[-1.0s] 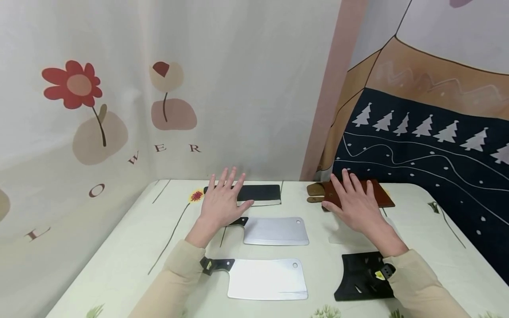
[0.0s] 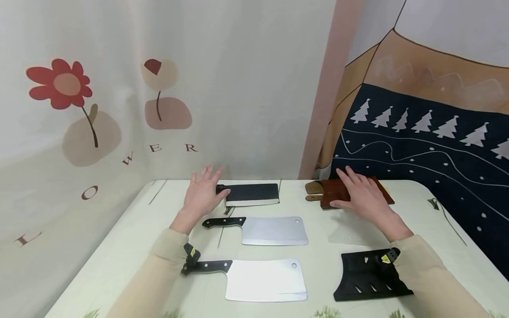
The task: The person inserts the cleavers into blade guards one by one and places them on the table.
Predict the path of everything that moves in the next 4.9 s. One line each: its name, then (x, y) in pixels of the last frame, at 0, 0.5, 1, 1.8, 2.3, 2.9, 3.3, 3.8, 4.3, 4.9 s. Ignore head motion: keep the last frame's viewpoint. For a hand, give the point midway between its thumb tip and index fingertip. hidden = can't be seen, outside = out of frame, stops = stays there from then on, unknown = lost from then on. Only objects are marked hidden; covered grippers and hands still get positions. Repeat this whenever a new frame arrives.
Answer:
left hand: (218, 179) (208, 184) (205, 187) (211, 182) (211, 185) stops
right hand: (330, 187) (339, 187) (340, 187) (338, 195) (336, 194) (336, 196) (332, 195) (334, 196) (333, 196) (324, 196)

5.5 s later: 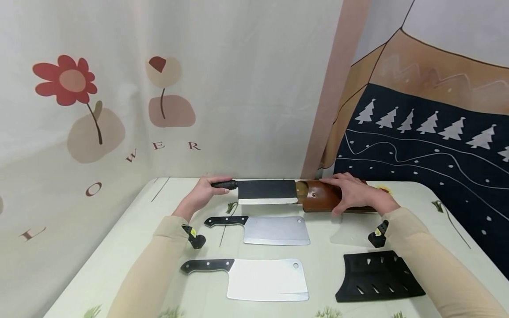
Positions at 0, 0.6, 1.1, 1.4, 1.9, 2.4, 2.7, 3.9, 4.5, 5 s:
black-bladed cleaver: (261, 190) (265, 192) (270, 193) (273, 193) (275, 192) (275, 191) (275, 191) (275, 190) (271, 188) (271, 186)
brown leather blade guard: (332, 196) (329, 196) (324, 196) (324, 196) (321, 194) (313, 195) (310, 196) (305, 197) (301, 197) (300, 195)
left hand: (222, 185) (228, 185) (234, 186) (237, 186) (241, 186) (246, 186) (249, 186) (258, 188) stops
right hand: (320, 197) (315, 197) (310, 196) (309, 196) (307, 195) (299, 195) (296, 196) (292, 197) (286, 198) (285, 195)

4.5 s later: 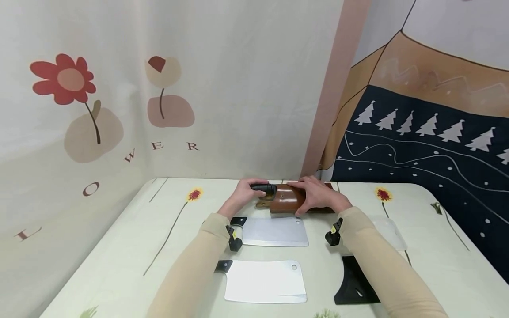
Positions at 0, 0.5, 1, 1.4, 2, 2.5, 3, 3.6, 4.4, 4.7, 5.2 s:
translucent white blade guard: (388, 232) (388, 232) (388, 232) (388, 232) (388, 232) (388, 232) (388, 232) (388, 232) (360, 230) (358, 227) (355, 226)
left hand: (260, 188) (259, 186) (255, 185) (249, 185) (231, 192) (215, 200) (209, 209) (214, 219) (215, 224) (216, 224) (220, 225)
right hand: (285, 199) (284, 196) (284, 197) (288, 194) (304, 197) (332, 210) (353, 222) (359, 233) (356, 231) (354, 228) (350, 227)

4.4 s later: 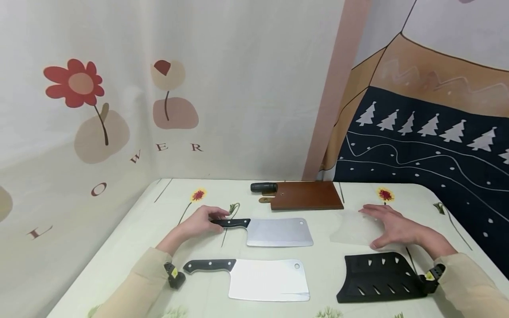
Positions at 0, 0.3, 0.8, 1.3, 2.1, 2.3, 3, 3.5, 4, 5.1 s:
steel cleaver with black handle: (270, 231) (271, 232) (271, 231) (269, 233) (265, 208) (264, 204) stops
translucent white blade guard: (362, 229) (360, 226) (356, 225) (348, 224) (331, 221) (329, 221) (325, 221) (325, 221) (326, 218) (325, 216)
left hand: (219, 223) (220, 224) (223, 224) (223, 224) (217, 207) (216, 205) (215, 205) (216, 208) (219, 209) (218, 204)
right hand: (358, 230) (356, 227) (352, 226) (344, 224) (326, 221) (323, 221) (320, 222) (320, 222) (320, 218) (321, 216)

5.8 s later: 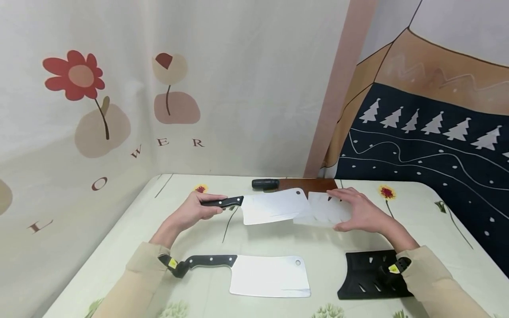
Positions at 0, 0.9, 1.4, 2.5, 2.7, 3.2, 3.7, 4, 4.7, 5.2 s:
steel cleaver with black handle: (265, 207) (261, 218) (263, 220) (279, 219) (279, 219) (290, 216) (293, 216) (295, 217) (301, 223) (305, 223)
translucent white blade guard: (328, 210) (324, 222) (322, 223) (315, 222) (315, 222) (307, 219) (309, 219) (310, 219) (314, 225) (317, 225)
left hand: (217, 205) (213, 212) (217, 211) (234, 210) (234, 210) (246, 210) (249, 209) (251, 209) (257, 216) (247, 212)
right hand: (324, 211) (321, 221) (319, 221) (313, 220) (312, 220) (302, 217) (305, 217) (307, 217) (308, 226) (311, 225)

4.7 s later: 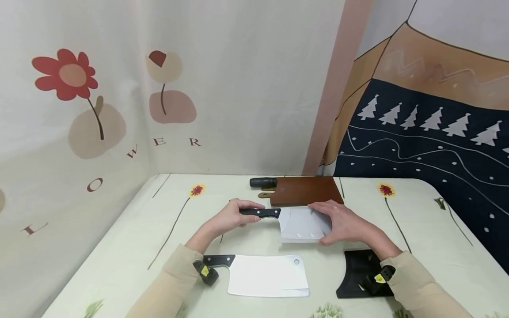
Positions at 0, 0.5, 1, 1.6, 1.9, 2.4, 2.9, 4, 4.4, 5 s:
black slotted blade guard: (367, 274) (367, 274) (367, 274) (367, 274) (367, 274) (367, 274) (367, 274) (392, 286) (393, 287) (389, 278)
left hand: (254, 215) (245, 211) (241, 205) (237, 204) (231, 205) (218, 219) (209, 239) (200, 262) stops
right hand: (306, 225) (310, 224) (308, 223) (309, 224) (313, 224) (335, 231) (350, 251) (367, 273) (368, 274) (367, 266)

